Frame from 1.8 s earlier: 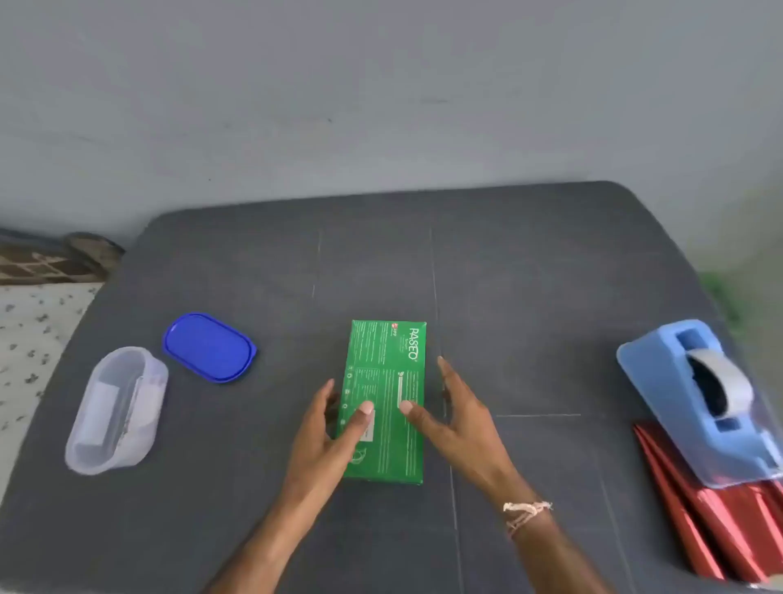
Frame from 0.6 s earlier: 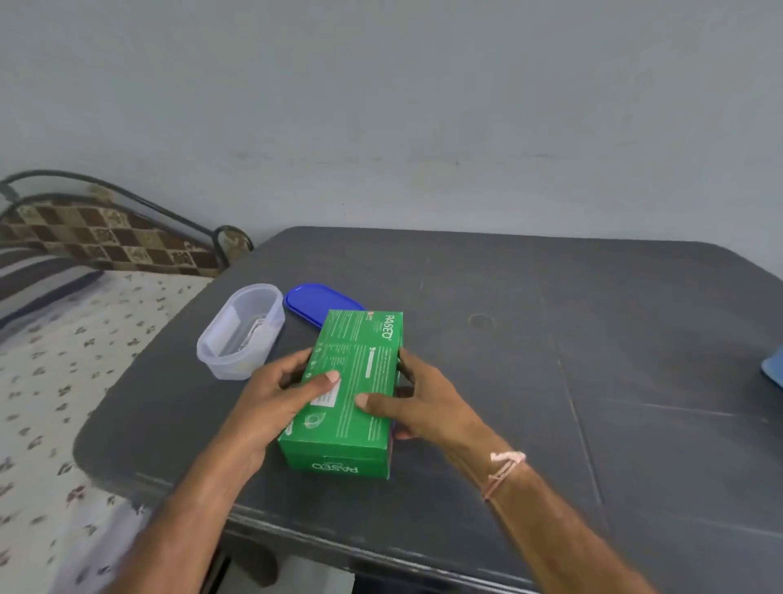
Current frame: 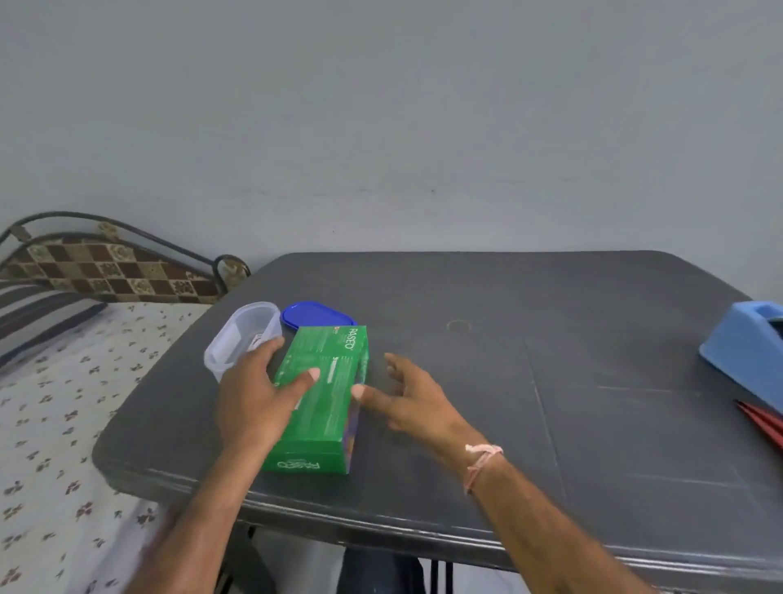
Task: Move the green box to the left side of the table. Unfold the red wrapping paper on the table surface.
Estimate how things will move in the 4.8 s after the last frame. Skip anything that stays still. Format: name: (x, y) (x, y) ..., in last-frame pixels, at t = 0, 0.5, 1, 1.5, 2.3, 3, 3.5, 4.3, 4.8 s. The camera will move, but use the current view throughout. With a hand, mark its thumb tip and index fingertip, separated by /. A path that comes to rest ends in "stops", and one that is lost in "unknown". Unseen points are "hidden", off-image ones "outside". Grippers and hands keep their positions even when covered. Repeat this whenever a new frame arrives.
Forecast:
red and silver wrapping paper: (766, 423) (766, 423) (766, 423) outside (541, 384) (505, 373) (521, 411) (532, 413) (559, 423)
blue tape dispenser: (751, 349) (751, 349) (778, 368) outside (782, 372) stops
left hand: (317, 372)/(286, 342) (664, 392)/(629, 367) outside/(725, 397) (760, 412)/(731, 388) (500, 360)/(490, 356) (488, 316)/(488, 328) (528, 328)/(512, 357) (505, 355)/(507, 360) (478, 312)/(467, 284)
right hand: (352, 389)/(375, 359) (751, 385)/outside outside outside (548, 421)/(558, 397) (554, 279)/(559, 284) (527, 352)/(516, 366) (536, 365)/(540, 371) (648, 360)/(666, 353)

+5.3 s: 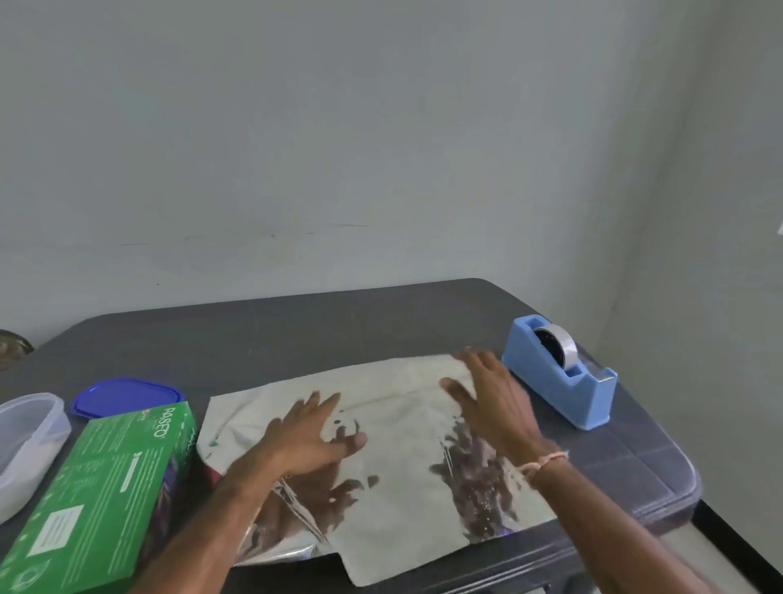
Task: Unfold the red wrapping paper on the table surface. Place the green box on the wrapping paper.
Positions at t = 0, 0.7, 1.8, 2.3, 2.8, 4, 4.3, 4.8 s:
green tissue box: (104, 498) (104, 498) (105, 515) (318, 433) (382, 437) (385, 438) (373, 436) (373, 436)
red and silver wrapping paper: (385, 459) (375, 466) (375, 466) (375, 466) (375, 466) (375, 466) (363, 464) (358, 467)
left hand: (361, 436)/(336, 389) (365, 474)/(338, 406) (165, 480)/(83, 437) (357, 393)/(311, 379) (357, 419)/(351, 395) (317, 456)/(297, 423) (312, 448)/(292, 412) (302, 448)/(286, 409)
right hand: (442, 380)/(453, 355) (404, 468)/(417, 409) (234, 507)/(241, 482) (374, 370)/(336, 399) (403, 411)/(397, 413) (407, 394)/(398, 396) (420, 387)/(412, 392) (437, 445)/(430, 411)

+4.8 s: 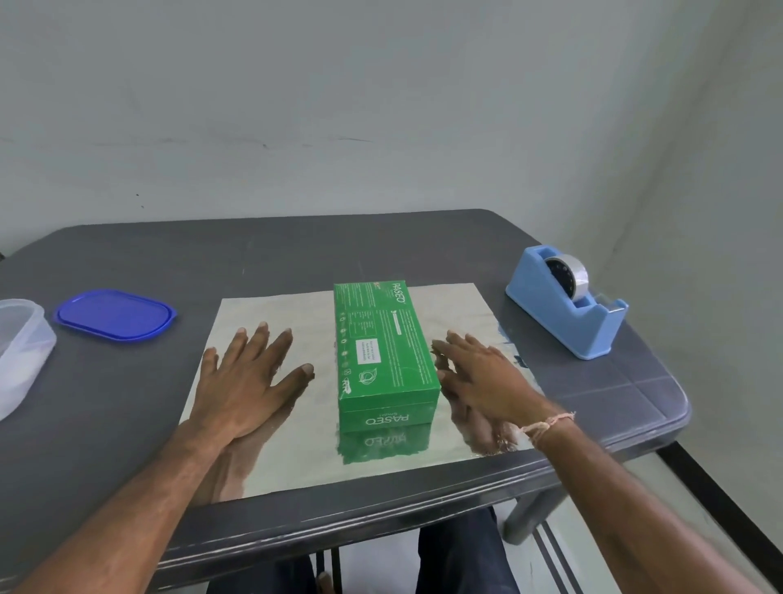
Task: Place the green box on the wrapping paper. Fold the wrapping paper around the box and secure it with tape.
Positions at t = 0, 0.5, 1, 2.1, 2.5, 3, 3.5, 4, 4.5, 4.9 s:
red and silver wrapping paper: (363, 383) (350, 383) (350, 383) (350, 383) (350, 383) (350, 383) (350, 383) (344, 391) stops
left hand: (304, 365)/(286, 328) (296, 371)/(275, 333) (347, 346)/(348, 322) (351, 344)/(342, 317) (352, 343)/(340, 310) (353, 340)/(326, 299) stops
right hand: (440, 368)/(434, 336) (435, 364)/(425, 333) (403, 340)/(397, 331) (412, 335)/(403, 317) (414, 332)/(402, 324) (473, 334)/(498, 332) (469, 354)/(496, 333) (476, 350)/(471, 351) (463, 318)/(468, 310) (457, 308)/(453, 280)

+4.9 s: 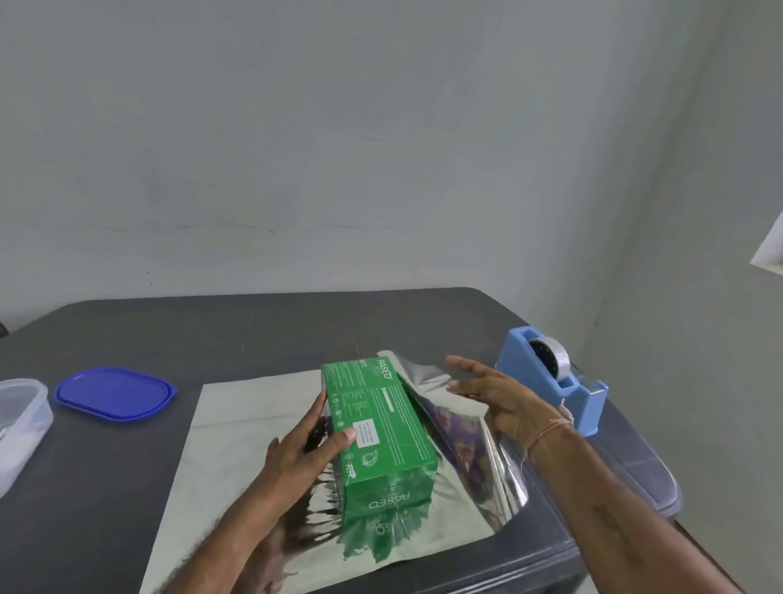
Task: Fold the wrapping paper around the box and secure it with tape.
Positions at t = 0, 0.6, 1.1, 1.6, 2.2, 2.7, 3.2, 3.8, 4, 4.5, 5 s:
red and silver wrapping paper: (343, 475) (339, 465) (338, 468) (338, 472) (333, 476) (328, 468) (330, 472) (328, 467) stops
left hand: (351, 423)/(327, 379) (359, 428)/(346, 377) (370, 357)/(353, 377) (374, 386)/(349, 380) (371, 385)/(347, 379) (363, 376)/(345, 377) (370, 387)/(352, 379) (365, 377)/(336, 357) (361, 384)/(336, 366) (366, 386)/(357, 379) (365, 373)/(359, 381)
right hand: (448, 389)/(444, 361) (387, 374)/(379, 346) (406, 339)/(389, 349) (408, 424)/(418, 399) (403, 488)/(394, 459) (432, 429)/(428, 424) (390, 483)/(394, 425) (368, 421)/(386, 380) (366, 422)/(388, 379) (365, 420)/(388, 377) (358, 440)/(388, 383)

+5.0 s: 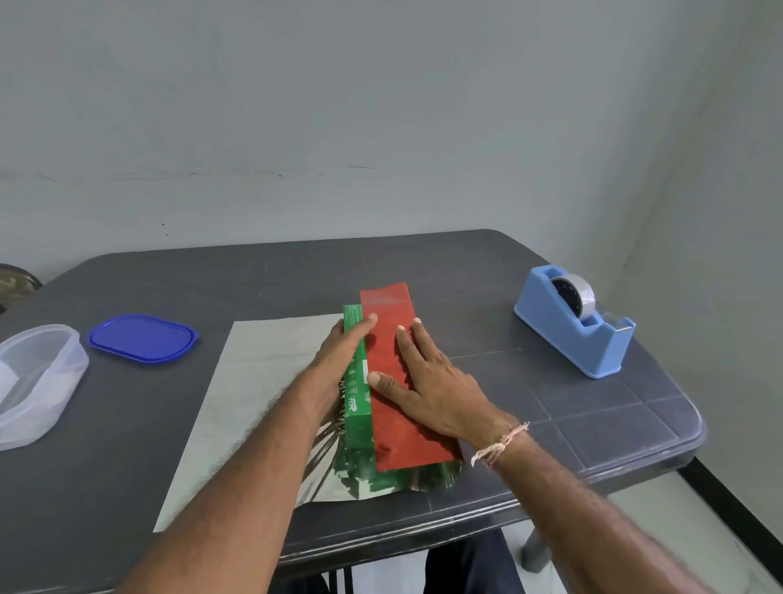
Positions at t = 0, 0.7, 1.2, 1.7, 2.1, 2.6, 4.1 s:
blue tape dispenser: (573, 320) (573, 320) (573, 320) (573, 320) (573, 320) (573, 320) (511, 321)
left hand: (378, 314)/(373, 323) (388, 335)/(356, 310) (373, 332)/(345, 308) (385, 342)/(370, 321) (388, 359)/(376, 321) stops
right hand: (371, 376)/(401, 323) (366, 389)/(403, 326) (367, 392)/(403, 327) (366, 391)/(401, 328) (376, 390)/(410, 321) (561, 336)/(644, 321) (527, 321)/(527, 328)

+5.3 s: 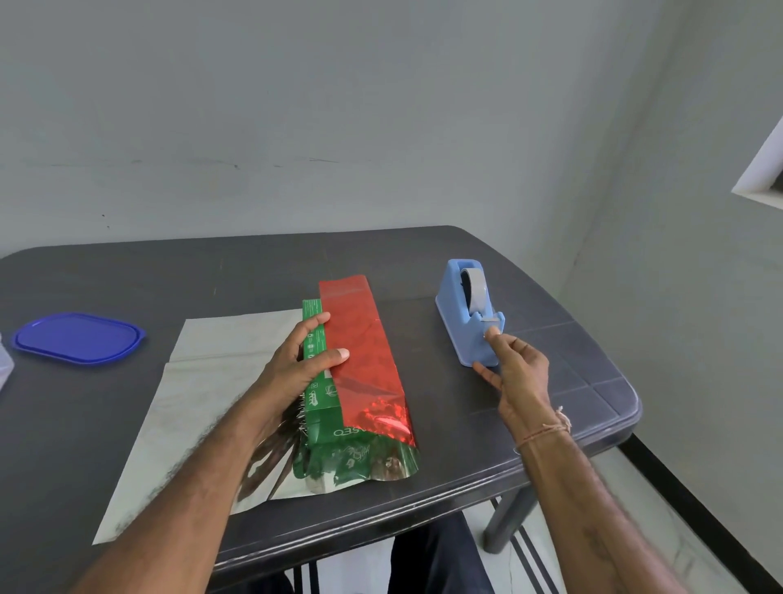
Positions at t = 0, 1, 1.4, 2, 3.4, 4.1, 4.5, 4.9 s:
right hand: (491, 330)/(486, 342) (355, 316)/(361, 320) (334, 322)/(333, 315) (332, 325)/(332, 321) (329, 334)/(330, 305) (309, 337)/(327, 303) (351, 316)/(354, 285) (451, 311)/(476, 286)

